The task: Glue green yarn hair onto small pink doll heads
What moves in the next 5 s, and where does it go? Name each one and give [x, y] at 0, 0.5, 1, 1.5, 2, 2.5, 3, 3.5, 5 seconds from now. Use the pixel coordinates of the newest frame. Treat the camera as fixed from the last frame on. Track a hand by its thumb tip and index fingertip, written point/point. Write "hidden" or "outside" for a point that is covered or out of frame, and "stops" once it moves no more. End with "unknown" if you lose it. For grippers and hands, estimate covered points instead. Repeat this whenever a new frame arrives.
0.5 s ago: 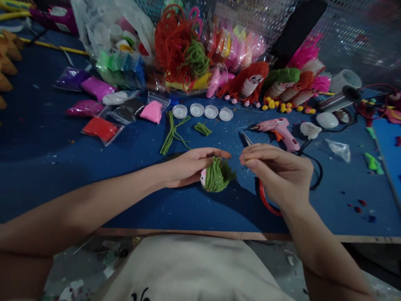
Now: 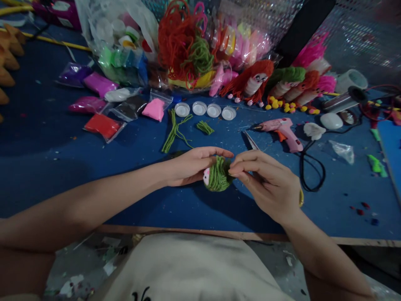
pink doll head with green yarn hair: [217, 175] [217, 175] [217, 174] [216, 173] [216, 173] [216, 174] [218, 174] [216, 154] [225, 148]
left hand: [227, 160]/[233, 157] [228, 161]/[233, 158] [228, 161]/[233, 156] [225, 160]/[232, 156] [225, 160]/[232, 155] [226, 159]/[233, 156] [229, 161]/[232, 156] [217, 139]/[219, 134] [216, 152]/[209, 152]
right hand: [235, 171]/[228, 174] [232, 175]/[223, 176] [232, 178]/[223, 171] [232, 178]/[225, 177] [230, 179]/[224, 178] [236, 183]/[224, 175] [240, 182]/[230, 173] [248, 155]/[250, 159] [233, 160]/[234, 143]

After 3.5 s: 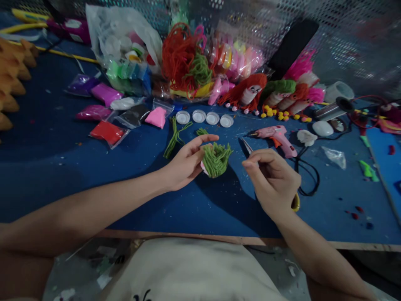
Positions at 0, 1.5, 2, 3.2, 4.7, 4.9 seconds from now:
pink doll head with green yarn hair: [215, 160] [223, 154] [233, 155] [224, 158] [224, 164] [224, 163]
left hand: [216, 146]/[218, 141] [215, 158]/[209, 158] [213, 160]/[214, 160] [225, 166]/[217, 170] [213, 171]/[226, 168] [211, 172]/[225, 169]
right hand: [245, 161]/[247, 165] [231, 165]/[232, 149] [236, 164]/[239, 146] [228, 168]/[229, 150] [229, 165]/[226, 153] [230, 165]/[226, 152]

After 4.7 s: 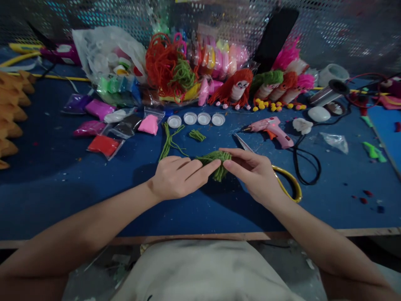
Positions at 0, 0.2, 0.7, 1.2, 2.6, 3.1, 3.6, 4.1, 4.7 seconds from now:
pink doll head with green yarn hair: [217, 163] [218, 163] [218, 163] [218, 161] [214, 172] [225, 154] [218, 157] [222, 154] [218, 155]
left hand: [207, 171]/[220, 167] [206, 172]/[219, 168] [202, 160]/[207, 158] [210, 161]/[214, 153] [208, 172]/[215, 178] [211, 172]/[213, 175] [216, 159]/[214, 156] [216, 161]/[212, 164] [209, 153]/[208, 139]
right hand: [221, 164]/[219, 152] [223, 163]/[219, 151] [223, 162]/[218, 151] [223, 162]/[220, 150] [217, 170]/[213, 159] [234, 158]/[231, 141] [225, 164]/[226, 147] [229, 161]/[231, 143] [226, 165]/[226, 146]

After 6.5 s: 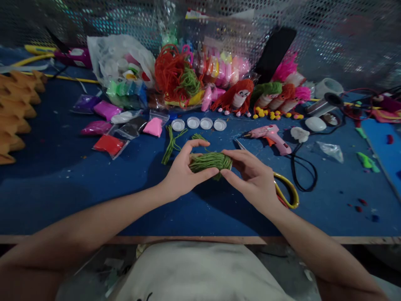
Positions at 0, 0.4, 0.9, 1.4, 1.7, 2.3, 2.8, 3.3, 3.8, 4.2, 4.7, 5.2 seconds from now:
pink doll head with green yarn hair: [213, 162] [212, 161] [211, 162] [211, 162] [212, 162] [228, 159] [229, 151] [222, 162] [227, 153] [227, 154] [221, 168] [219, 172]
left hand: [218, 171]/[209, 147] [217, 169]/[209, 145] [217, 169]/[209, 150] [217, 169]/[210, 145] [217, 167]/[211, 147] [221, 171]/[216, 167] [210, 162]/[201, 175] [215, 168]/[216, 168] [212, 168]/[212, 170] [210, 171]/[210, 174] [212, 164]/[210, 160] [216, 169]/[211, 163]
right hand: [222, 171]/[222, 153] [222, 173]/[227, 159] [222, 172]/[222, 160] [221, 173]/[221, 159] [221, 171]/[222, 158] [232, 161]/[237, 148] [237, 157]/[241, 143] [225, 166]/[227, 152] [235, 155]/[238, 144] [238, 154]/[242, 143] [223, 170]/[224, 155] [225, 167]/[224, 156]

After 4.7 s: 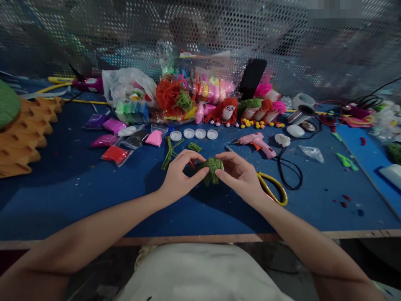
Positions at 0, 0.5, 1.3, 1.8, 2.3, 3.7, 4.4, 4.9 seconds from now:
pink doll head with green yarn hair: [214, 170] [212, 173] [212, 172] [209, 164] [200, 157] [205, 166] [197, 161] [207, 177]
left hand: [206, 167]/[204, 164] [210, 170]/[205, 166] [207, 174]/[201, 156] [206, 173]/[201, 155] [200, 160]/[193, 150] [206, 167]/[195, 146] [199, 156]/[192, 140] [210, 175]/[206, 161]
right hand: [215, 170]/[216, 159] [216, 168]/[216, 159] [230, 157]/[230, 153] [212, 175]/[211, 176] [210, 180]/[211, 182] [213, 172]/[213, 177] [215, 174]/[227, 188] [224, 161]/[223, 164]

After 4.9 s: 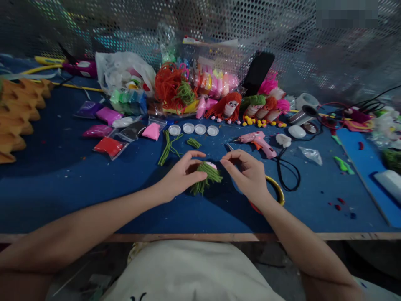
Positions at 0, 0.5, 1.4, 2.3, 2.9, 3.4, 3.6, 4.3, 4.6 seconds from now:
pink doll head with green yarn hair: [206, 175] [206, 173] [208, 163] [209, 163] [207, 162] [213, 170] [213, 175] [209, 170] [209, 169]
pink hot glue gun: [258, 140] [256, 138] [276, 138] [253, 149] [271, 164] [256, 139] [256, 140] [253, 142] [253, 142]
left hand: [208, 173]/[205, 158] [202, 170]/[202, 159] [205, 162]/[201, 151] [207, 163]/[201, 153] [205, 162]/[199, 152] [211, 171]/[205, 158] [213, 178]/[207, 160] [207, 168]/[200, 148] [206, 164]/[199, 142]
right hand: [223, 159]/[222, 162] [251, 144]/[258, 144] [257, 146]/[275, 130] [253, 155]/[253, 134] [255, 155]/[287, 134] [257, 142]/[262, 136] [225, 140]/[222, 140] [200, 142]/[196, 143] [197, 140]/[193, 143]

